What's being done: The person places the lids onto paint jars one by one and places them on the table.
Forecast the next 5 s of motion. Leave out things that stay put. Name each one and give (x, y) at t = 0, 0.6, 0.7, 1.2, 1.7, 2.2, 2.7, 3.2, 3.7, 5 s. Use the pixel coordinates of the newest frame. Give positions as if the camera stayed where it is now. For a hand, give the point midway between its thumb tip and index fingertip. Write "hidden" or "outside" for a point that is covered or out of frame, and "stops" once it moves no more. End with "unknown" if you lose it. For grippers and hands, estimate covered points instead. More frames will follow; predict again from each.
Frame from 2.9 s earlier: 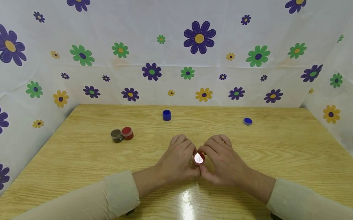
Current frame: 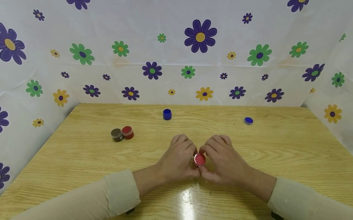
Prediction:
bright red paint jar: (199, 161) (199, 161) (199, 161) (199, 161) (199, 161) (199, 161) (199, 161) (197, 161) hidden (151, 139)
bright red jar lid: (200, 159) (200, 159) (200, 159) (200, 159) (200, 158) (200, 158) (200, 158) (199, 160) (198, 161) (151, 134)
left hand: (190, 160) (191, 159) (191, 158) (191, 159) (190, 160) (190, 158) (190, 158) (190, 160) (189, 162) (147, 137)
right hand: (194, 157) (194, 156) (194, 156) (194, 157) (193, 156) (194, 155) (194, 156) (194, 156) (193, 158) (234, 136)

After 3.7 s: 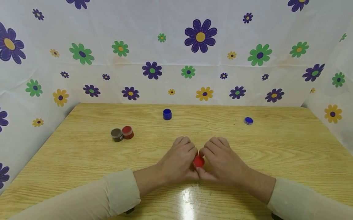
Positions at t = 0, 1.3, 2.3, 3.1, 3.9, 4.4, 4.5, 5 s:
bright red paint jar: hidden (151, 139) hidden hidden hidden (145, 132) stops
bright red jar lid: (199, 161) (151, 134) hidden hidden (145, 127) stops
blue paint jar: (167, 114) (167, 114) (167, 114) (168, 113) (168, 144) (182, 159) (183, 157) (189, 159)
blue jar lid: (249, 120) (249, 120) (249, 120) (247, 119) (240, 143) (214, 152) (210, 153) (208, 153)
left hand: (189, 162) (147, 137) (156, 120) (162, 118) (162, 146) (174, 156) (175, 154) (180, 154)
right hand: (193, 158) (234, 136) (241, 122) (239, 122) (228, 143) (204, 150) (200, 149) (200, 150)

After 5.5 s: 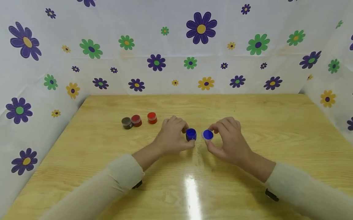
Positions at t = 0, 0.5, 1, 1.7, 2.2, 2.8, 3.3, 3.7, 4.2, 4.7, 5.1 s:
blue paint jar: (191, 135) (195, 138) (195, 141) (197, 143) (197, 145) (198, 146) (199, 146) (200, 146) stops
blue jar lid: (208, 134) (206, 135) (202, 142) (202, 142) (201, 142) (201, 144) (202, 144) (202, 143) stops
left hand: (185, 137) (190, 139) (188, 140) (192, 142) stops
right hand: (201, 135) (201, 134) (197, 140) stops

